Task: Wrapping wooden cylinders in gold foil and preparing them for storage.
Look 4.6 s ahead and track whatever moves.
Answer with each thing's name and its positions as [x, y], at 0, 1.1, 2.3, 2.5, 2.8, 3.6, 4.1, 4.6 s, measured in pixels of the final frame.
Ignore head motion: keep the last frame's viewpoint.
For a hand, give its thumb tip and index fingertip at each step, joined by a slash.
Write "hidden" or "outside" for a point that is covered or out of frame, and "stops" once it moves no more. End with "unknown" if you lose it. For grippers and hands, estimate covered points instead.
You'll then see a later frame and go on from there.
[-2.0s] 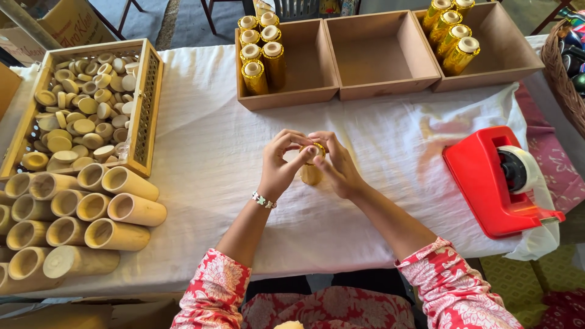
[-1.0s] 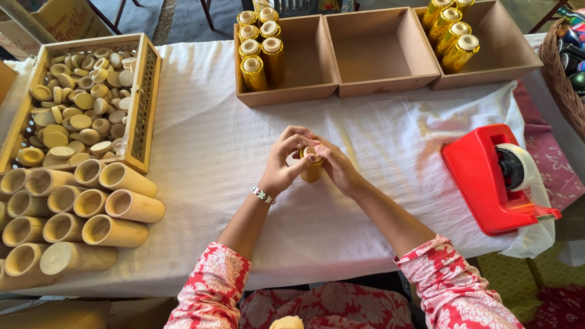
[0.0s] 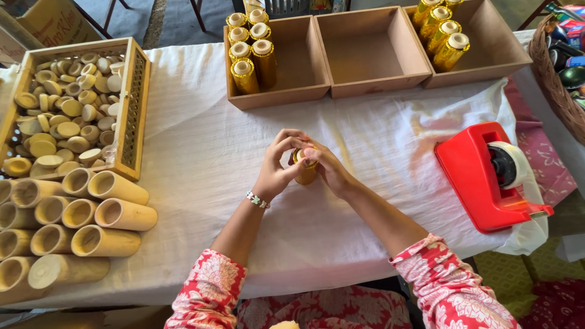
gold foil-wrapped wooden cylinder: [305, 167] [304, 169] [305, 168] [305, 167] [305, 167] [305, 163] [314, 162] [296, 69]
left hand: [303, 163]/[308, 151] [304, 164]/[307, 152] [300, 165]/[312, 151] [299, 164]/[310, 152] [300, 164]/[309, 148] [273, 135]/[292, 137] stops
right hand: [307, 151]/[291, 145] [305, 151]/[300, 160] [313, 155]/[294, 152] [313, 155]/[294, 149] [314, 151]/[296, 142] [293, 181]/[309, 142] [311, 181]/[311, 151] [284, 83]/[298, 63]

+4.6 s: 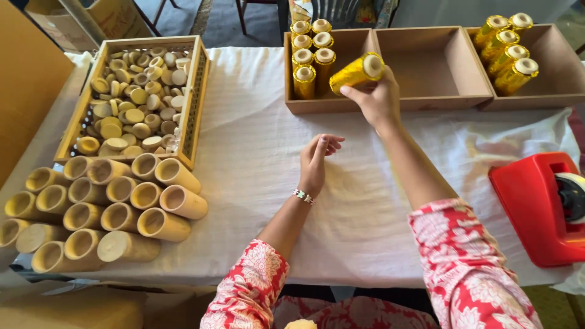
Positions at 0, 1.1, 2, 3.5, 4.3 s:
gold foil-wrapped wooden cylinder: [356, 74] [326, 77] stops
left hand: [323, 135]/[341, 140] [321, 132]/[341, 140] [322, 130]/[342, 139] [325, 133]/[324, 135] [169, 194]/[153, 189]
right hand: [342, 88]/[358, 69] [319, 85]/[338, 85] [319, 79]/[342, 81] [329, 192]/[345, 150] [326, 193]/[341, 151]

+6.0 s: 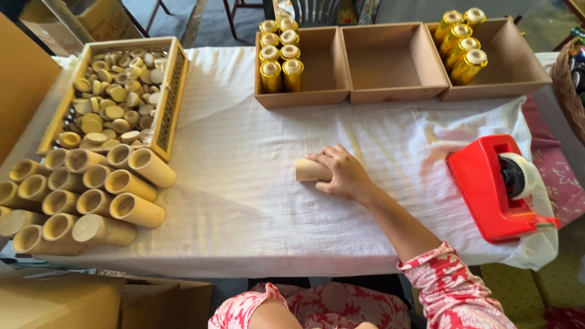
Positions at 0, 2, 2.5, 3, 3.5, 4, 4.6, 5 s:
bare hollow wooden cylinder: [315, 170] [313, 169] [313, 169] [312, 168] [374, 119] [336, 156] [324, 149] [338, 143]
torn gold and silver foil sheet: hidden hidden hidden hidden [303, 137] [306, 168] stops
right hand: [320, 184]/[308, 158] [318, 183]/[306, 157] [317, 183]/[305, 157] [317, 184]/[306, 156] [361, 129]/[376, 112] [341, 174]/[335, 142] [328, 165]/[323, 138] [342, 151]/[335, 134]

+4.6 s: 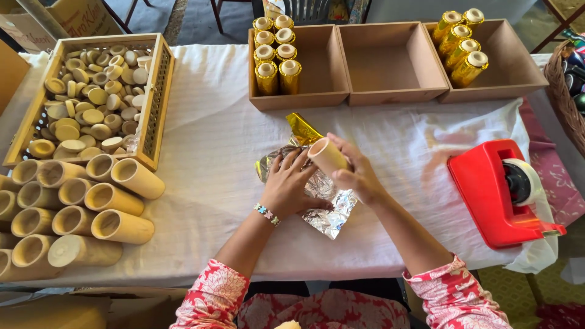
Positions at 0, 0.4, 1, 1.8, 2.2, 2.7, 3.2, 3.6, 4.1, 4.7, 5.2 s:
bare hollow wooden cylinder: [330, 160] [345, 153] [340, 154] [342, 172] [343, 186] [338, 181] [359, 153] [360, 153] [357, 152] [331, 204] [326, 210]
torn gold and silver foil sheet: [311, 181] [312, 179] [318, 188] [332, 194] [328, 186] [328, 188] [330, 177] [327, 180] [335, 188] [342, 185] [339, 185]
left hand: [330, 212]/[319, 163] [332, 211]/[323, 160] [336, 223]/[328, 168] [335, 228]/[333, 181] [335, 221]/[325, 169] [331, 222]/[323, 171] [334, 221]/[325, 174] [335, 201]/[316, 162] [329, 192]/[312, 158] [299, 168]/[295, 146] [299, 164]/[310, 158]
right hand: [335, 177]/[327, 147] [349, 161]/[340, 143] [337, 166]/[352, 140] [337, 192]/[338, 168] [341, 205]/[335, 179] [337, 201]/[334, 159] [351, 170]/[363, 135] [352, 167]/[364, 138] [350, 167]/[359, 139] [327, 221]/[322, 199] [326, 227]/[323, 205]

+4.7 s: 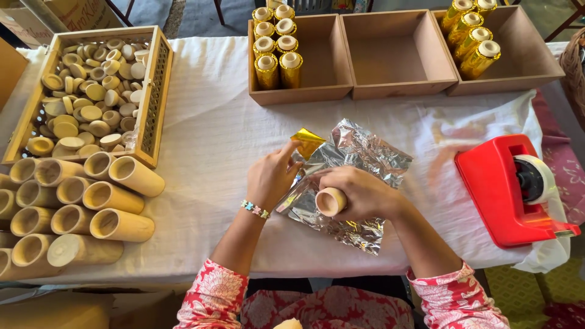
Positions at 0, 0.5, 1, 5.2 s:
bare hollow wooden cylinder: [333, 201] [327, 207] [328, 210] [352, 162]
left hand: [300, 163]/[296, 141] [301, 159]/[312, 153] [306, 154]/[311, 145] unknown
right hand: [328, 218]/[324, 196] [327, 224]/[324, 202] [328, 221]/[327, 203] [336, 167]/[340, 154]

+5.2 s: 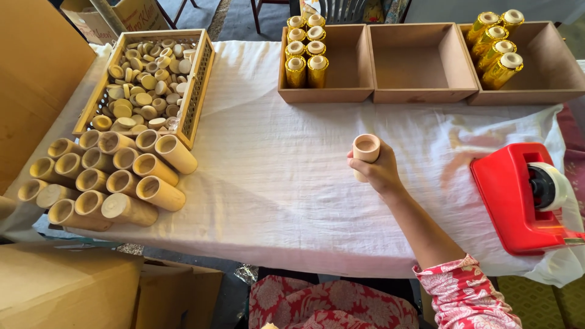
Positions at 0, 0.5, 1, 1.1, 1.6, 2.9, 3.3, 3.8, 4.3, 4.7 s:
bare hollow wooden cylinder: [365, 157] [364, 158] [367, 157] [368, 155] [394, 135] [384, 150] [382, 150] [376, 147] [373, 146] [360, 148]
square gold and silver foil sheet: hidden hidden [91, 243] [155, 225] [317, 146] [337, 165] [327, 153] [346, 166] [343, 156] [346, 152]
right hand: [349, 160]/[354, 148] [348, 160]/[353, 148] [350, 160]/[355, 148] [351, 158]/[356, 146] [375, 135]/[386, 125] [376, 140]/[379, 129] [375, 141]/[382, 127] [368, 146]/[374, 130] [368, 151]/[373, 129] [365, 151]/[373, 133]

